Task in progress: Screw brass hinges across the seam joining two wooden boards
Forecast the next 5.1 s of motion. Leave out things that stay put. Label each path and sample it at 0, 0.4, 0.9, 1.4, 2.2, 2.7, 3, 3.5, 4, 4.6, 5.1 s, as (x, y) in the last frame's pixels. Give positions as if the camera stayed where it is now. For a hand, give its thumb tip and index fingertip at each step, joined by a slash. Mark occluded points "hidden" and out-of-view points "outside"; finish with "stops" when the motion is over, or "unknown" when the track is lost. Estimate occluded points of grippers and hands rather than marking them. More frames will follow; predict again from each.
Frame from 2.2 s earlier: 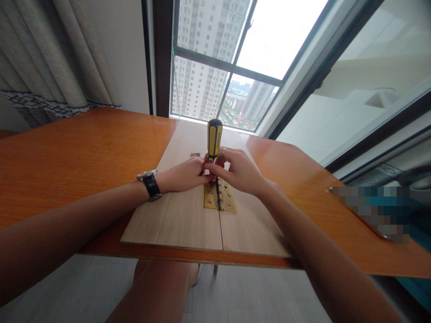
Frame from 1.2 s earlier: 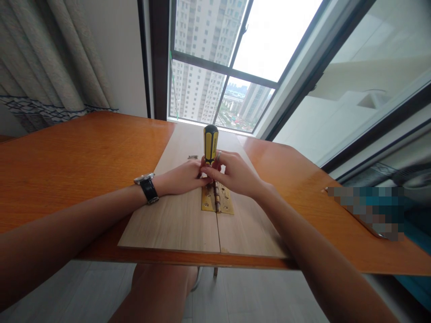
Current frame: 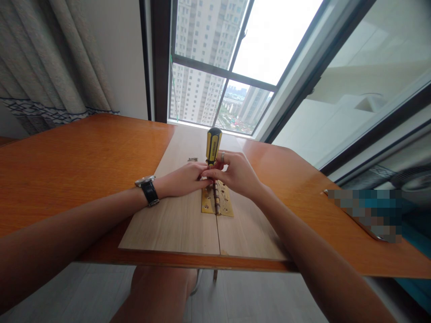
yellow and black screwdriver: (213, 150) (212, 148) (215, 148) (215, 148) (221, 148) (215, 148) (226, 146) (221, 144) (226, 147) stops
right hand: (201, 171)/(216, 176) (201, 170)/(212, 177) (206, 169)/(209, 174) (204, 170)/(208, 173) (217, 162)/(204, 150) (213, 159)/(203, 161) (211, 163)/(216, 156) (217, 159)/(207, 157) (211, 164)/(212, 157) stops

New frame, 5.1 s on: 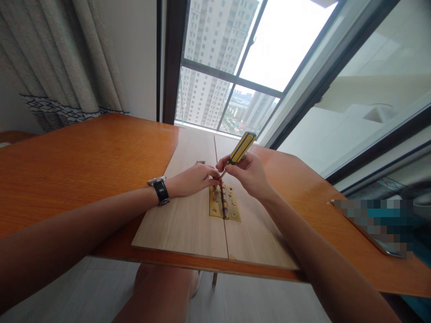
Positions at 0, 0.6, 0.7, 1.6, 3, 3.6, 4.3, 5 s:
right hand: (221, 168)/(223, 164) (231, 164)/(220, 159) (231, 165)/(220, 160) (227, 165)/(217, 165) (216, 170)/(210, 161) (218, 171)/(217, 168) (222, 171)/(223, 166) (221, 172)/(223, 165)

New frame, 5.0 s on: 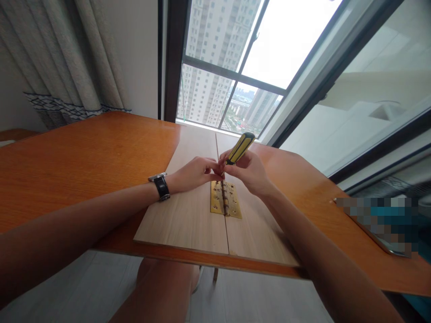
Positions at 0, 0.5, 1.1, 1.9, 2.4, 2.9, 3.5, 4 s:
left hand: (223, 178)/(224, 181) (224, 181)/(225, 183) (223, 178)/(224, 183) (223, 178)/(223, 182) (223, 178)/(223, 184) (223, 179)/(220, 184) (223, 179)/(217, 184) (219, 180)/(216, 186)
right hand: (222, 169)/(224, 162) (222, 167)/(226, 159) (222, 168)/(225, 161) (231, 159)/(219, 156) (221, 170)/(222, 163) (221, 161)/(222, 165) (219, 165)/(218, 166) (217, 168)/(214, 169)

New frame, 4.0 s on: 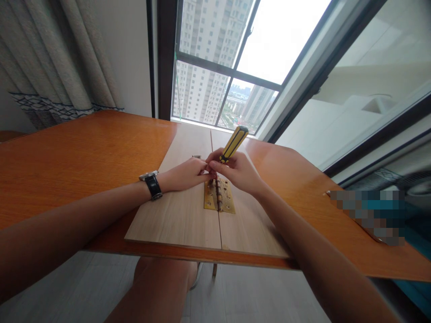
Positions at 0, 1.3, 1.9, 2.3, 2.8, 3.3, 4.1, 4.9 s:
yellow and black screwdriver: (231, 148) (227, 143) (229, 143) (225, 142) (224, 142) (221, 144) (217, 147) (216, 148)
left hand: (213, 177)/(210, 182) (216, 176)/(214, 180) (217, 177)/(212, 182) (216, 176)/(214, 181) (217, 176)/(213, 181) (215, 177)/(210, 182) (214, 177)/(211, 179) (215, 178)/(217, 175)
right hand: (209, 164)/(207, 165) (213, 161)/(211, 158) (219, 157)/(209, 159) (214, 157)/(208, 159) (213, 159)/(206, 161) (211, 161)/(205, 164) (209, 164)/(203, 166) (207, 168)/(202, 168)

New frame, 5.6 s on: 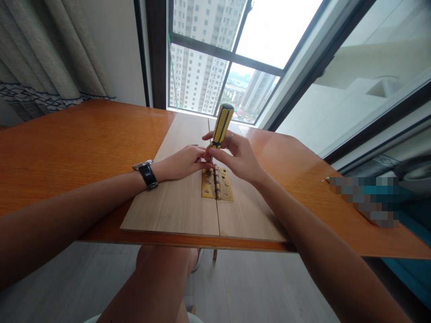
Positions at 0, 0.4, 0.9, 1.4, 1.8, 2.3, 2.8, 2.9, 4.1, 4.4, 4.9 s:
right hand: (209, 152)/(204, 142) (215, 143)/(207, 140) (211, 151)/(216, 144) (217, 140)/(203, 142) (218, 139)/(203, 144) (212, 145)/(212, 141) (216, 141)/(206, 141) (213, 143)/(207, 142) (207, 146)/(209, 154) (204, 151)/(203, 155) (204, 156)/(200, 157)

